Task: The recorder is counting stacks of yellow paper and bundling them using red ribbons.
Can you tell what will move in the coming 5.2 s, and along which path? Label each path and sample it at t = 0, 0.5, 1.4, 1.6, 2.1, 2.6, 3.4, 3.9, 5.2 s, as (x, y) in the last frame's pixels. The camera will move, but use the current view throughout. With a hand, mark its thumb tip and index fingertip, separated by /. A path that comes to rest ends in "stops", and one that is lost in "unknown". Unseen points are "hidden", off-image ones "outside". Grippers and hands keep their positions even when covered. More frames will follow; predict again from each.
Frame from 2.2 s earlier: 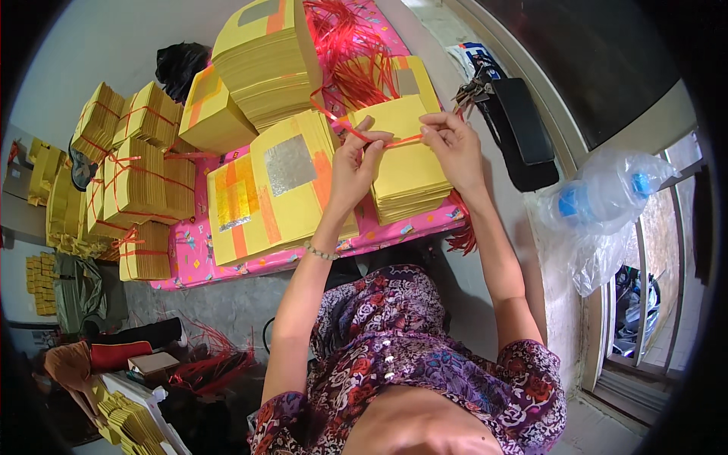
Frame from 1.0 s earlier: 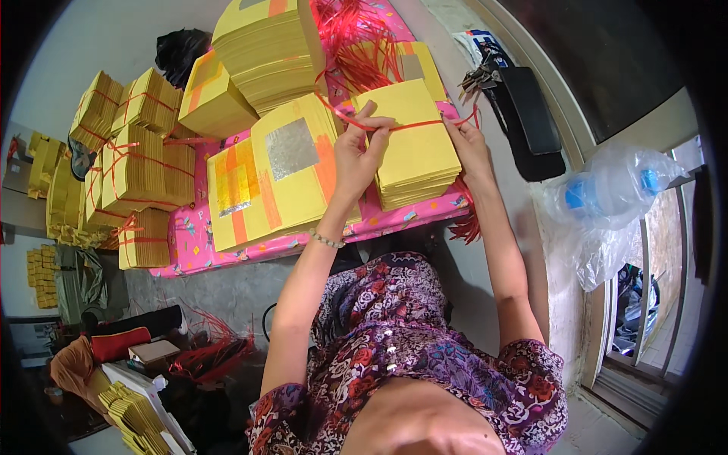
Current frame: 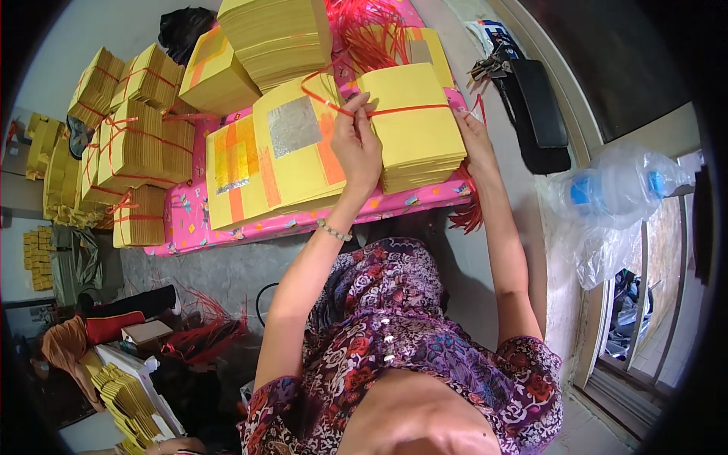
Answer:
stack of folded yellow paper: (412, 127) (412, 127) (410, 123) (409, 124) (407, 125) (403, 124) (401, 91) (307, 90) (271, 86)
red ribbon strip: (411, 108) (411, 103) (403, 97) (401, 98) (401, 103) (396, 102) (398, 88) (319, 117) (231, 118)
left hand: (364, 110)/(365, 99) (362, 115)/(369, 108) (374, 119)/(392, 117) (374, 121)/(390, 117) (374, 127)/(388, 122) (372, 123)/(387, 120) (360, 85)/(375, 85) (263, 66)/(286, 59) (183, 89)/(198, 71)
right hand: (454, 110)/(445, 115) (453, 111)/(441, 113) (437, 118)/(434, 129) (437, 118)/(433, 127) (436, 121)/(430, 123) (441, 116)/(427, 119) (455, 87)/(437, 89) (385, 33)/(371, 41) (305, 17)/(306, 21)

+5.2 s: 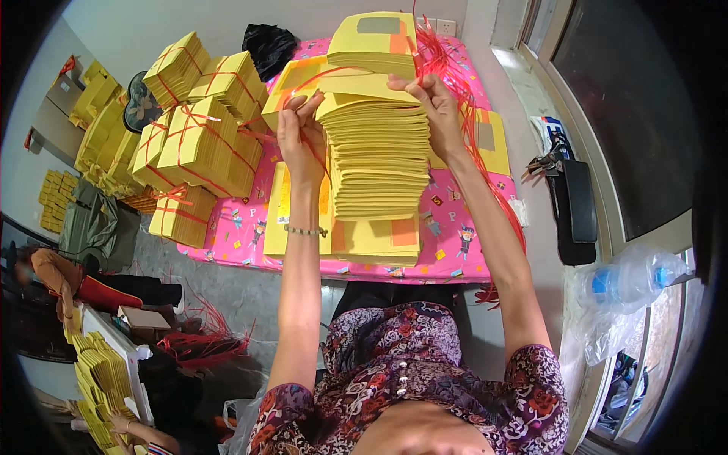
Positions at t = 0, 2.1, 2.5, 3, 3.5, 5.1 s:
stack of folded yellow paper: (375, 146) (381, 170) stops
red ribbon strip: (323, 159) (393, 110) (398, 112) (390, 113) (384, 102) (373, 121)
left hand: (283, 114)/(301, 102) (387, 94)/(393, 109) (397, 100)/(401, 116) (381, 94)/(389, 111) (383, 94)/(389, 111) (351, 122)/(351, 122)
right hand: (413, 89)/(411, 93) (393, 144)/(396, 128) (403, 148)/(399, 127) (403, 136)/(404, 118) (395, 92)/(380, 88) (430, 91)/(427, 95)

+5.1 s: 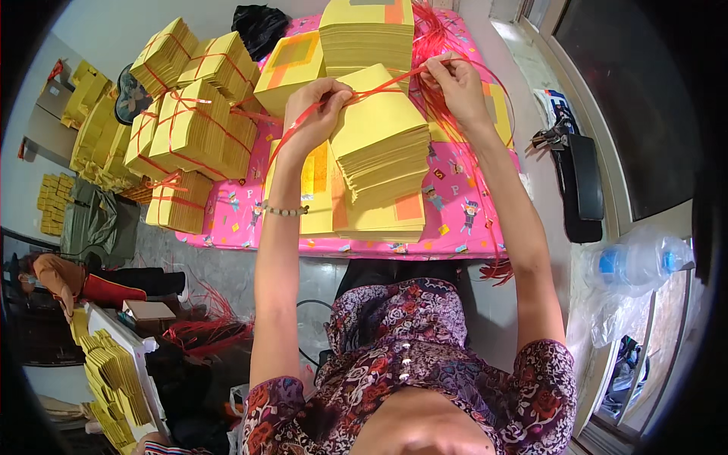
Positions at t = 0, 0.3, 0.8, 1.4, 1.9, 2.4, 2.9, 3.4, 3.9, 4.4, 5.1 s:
stack of folded yellow paper: (380, 134) (380, 134) (380, 134) (380, 134) (366, 138) (357, 136) (360, 151) (363, 155) (372, 141) (366, 147) (366, 147)
red ribbon strip: (370, 92) (370, 96) (373, 103) (370, 105) (359, 105) (327, 144) (347, 155) (353, 151) (375, 135) (366, 133) (366, 129)
left hand: (347, 94)/(346, 94) (345, 95)/(342, 97) (347, 92)/(344, 94) (346, 60)/(337, 64) (341, 67)/(335, 73) (282, 113)/(294, 106) (290, 128)/(304, 126) (317, 111)/(330, 109) (290, 120)/(305, 110) (292, 100)/(311, 99) (338, 99)/(340, 95)
right hand: (429, 60)/(425, 64) (436, 83)/(434, 88) (416, 186)/(407, 187) (402, 184)/(392, 191) (395, 185)/(388, 190) (423, 154)/(420, 159) (436, 161)/(431, 168) (443, 129)/(436, 125) (443, 129)/(435, 126) (443, 118)/(437, 119) (403, 81)/(400, 76)

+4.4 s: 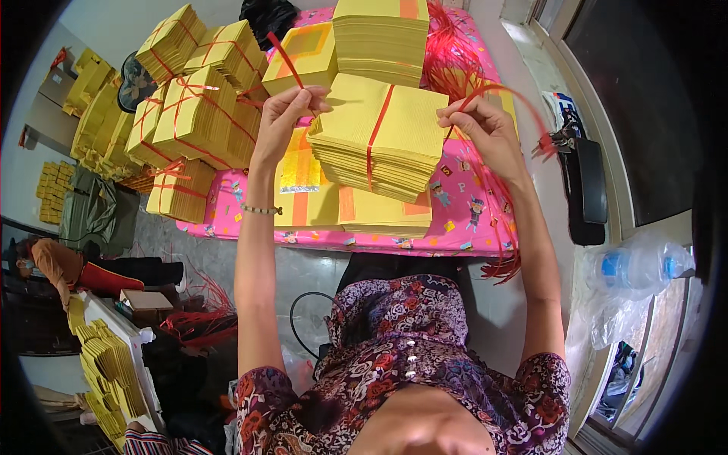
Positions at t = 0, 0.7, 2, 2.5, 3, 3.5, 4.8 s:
red ribbon strip: (378, 125) (379, 121) (385, 101) (388, 102) (385, 102) (380, 111) (382, 102)
left hand: (303, 88)/(323, 88) (350, 90)/(352, 86) (366, 91)/(369, 91) (364, 84)/(367, 101) (352, 83)/(362, 92) (352, 76)/(364, 87) (346, 95)/(346, 93)
right hand: (456, 114)/(449, 115) (421, 74)/(418, 70) (353, 77)/(350, 74) (432, 134)/(437, 126) (413, 98)/(417, 83) (376, 95)/(381, 88) (382, 91)/(388, 85)

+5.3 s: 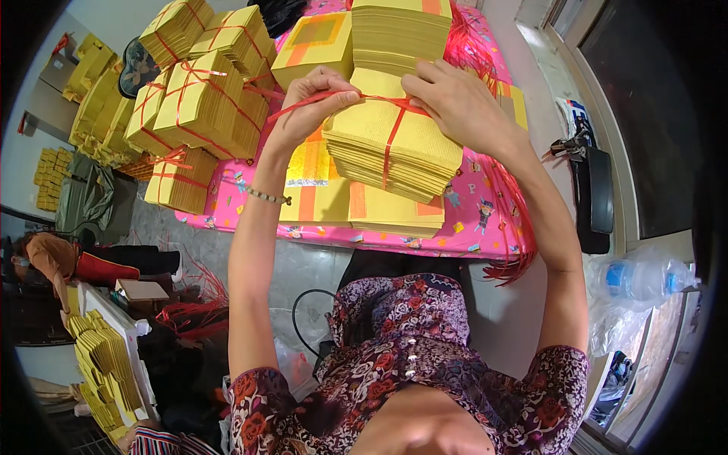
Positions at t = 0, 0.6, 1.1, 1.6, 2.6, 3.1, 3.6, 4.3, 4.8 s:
left hand: (357, 98)/(356, 94) (354, 97)/(355, 97) (372, 73)/(379, 76) (366, 69)/(369, 73) (389, 74)/(388, 75) (396, 80)/(395, 89) (390, 90)/(391, 89) (386, 82)/(388, 72) (381, 86)/(380, 79)
right hand: (423, 98)/(420, 89) (422, 105)/(432, 100) (427, 105)/(437, 102) (431, 107)/(436, 102) (412, 68)/(422, 58) (406, 62)/(417, 51) (408, 104)/(409, 97) (401, 80)/(394, 74) (398, 87)/(396, 82)

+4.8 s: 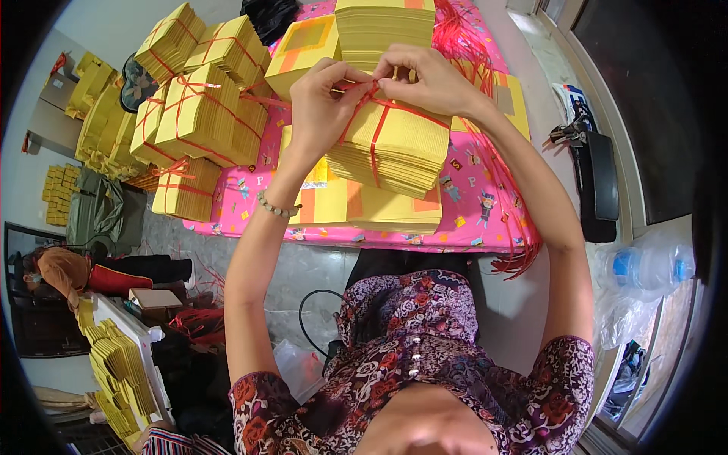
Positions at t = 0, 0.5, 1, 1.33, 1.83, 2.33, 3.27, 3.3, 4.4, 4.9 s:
red ribbon strip: (386, 104) (387, 102) (392, 103) (389, 103) (370, 89) (391, 129) (389, 131) (389, 131) (388, 131) (375, 125)
left hand: (367, 86)/(365, 79) (344, 102)/(341, 101) (301, 117)/(311, 95) (325, 130)/(317, 95) (326, 85)/(337, 89) (329, 99)/(339, 111) (345, 102)/(330, 87) (344, 103)/(330, 87) (330, 139)/(322, 107) (334, 140)/(339, 121)
right hand: (383, 86)/(381, 80) (397, 89)/(401, 83) (437, 87)/(427, 80) (455, 91)/(440, 81) (458, 86)/(433, 86) (442, 101)/(430, 108) (440, 89)/(426, 89) (441, 89)/(427, 87) (458, 147)/(455, 110) (414, 178)/(445, 118)

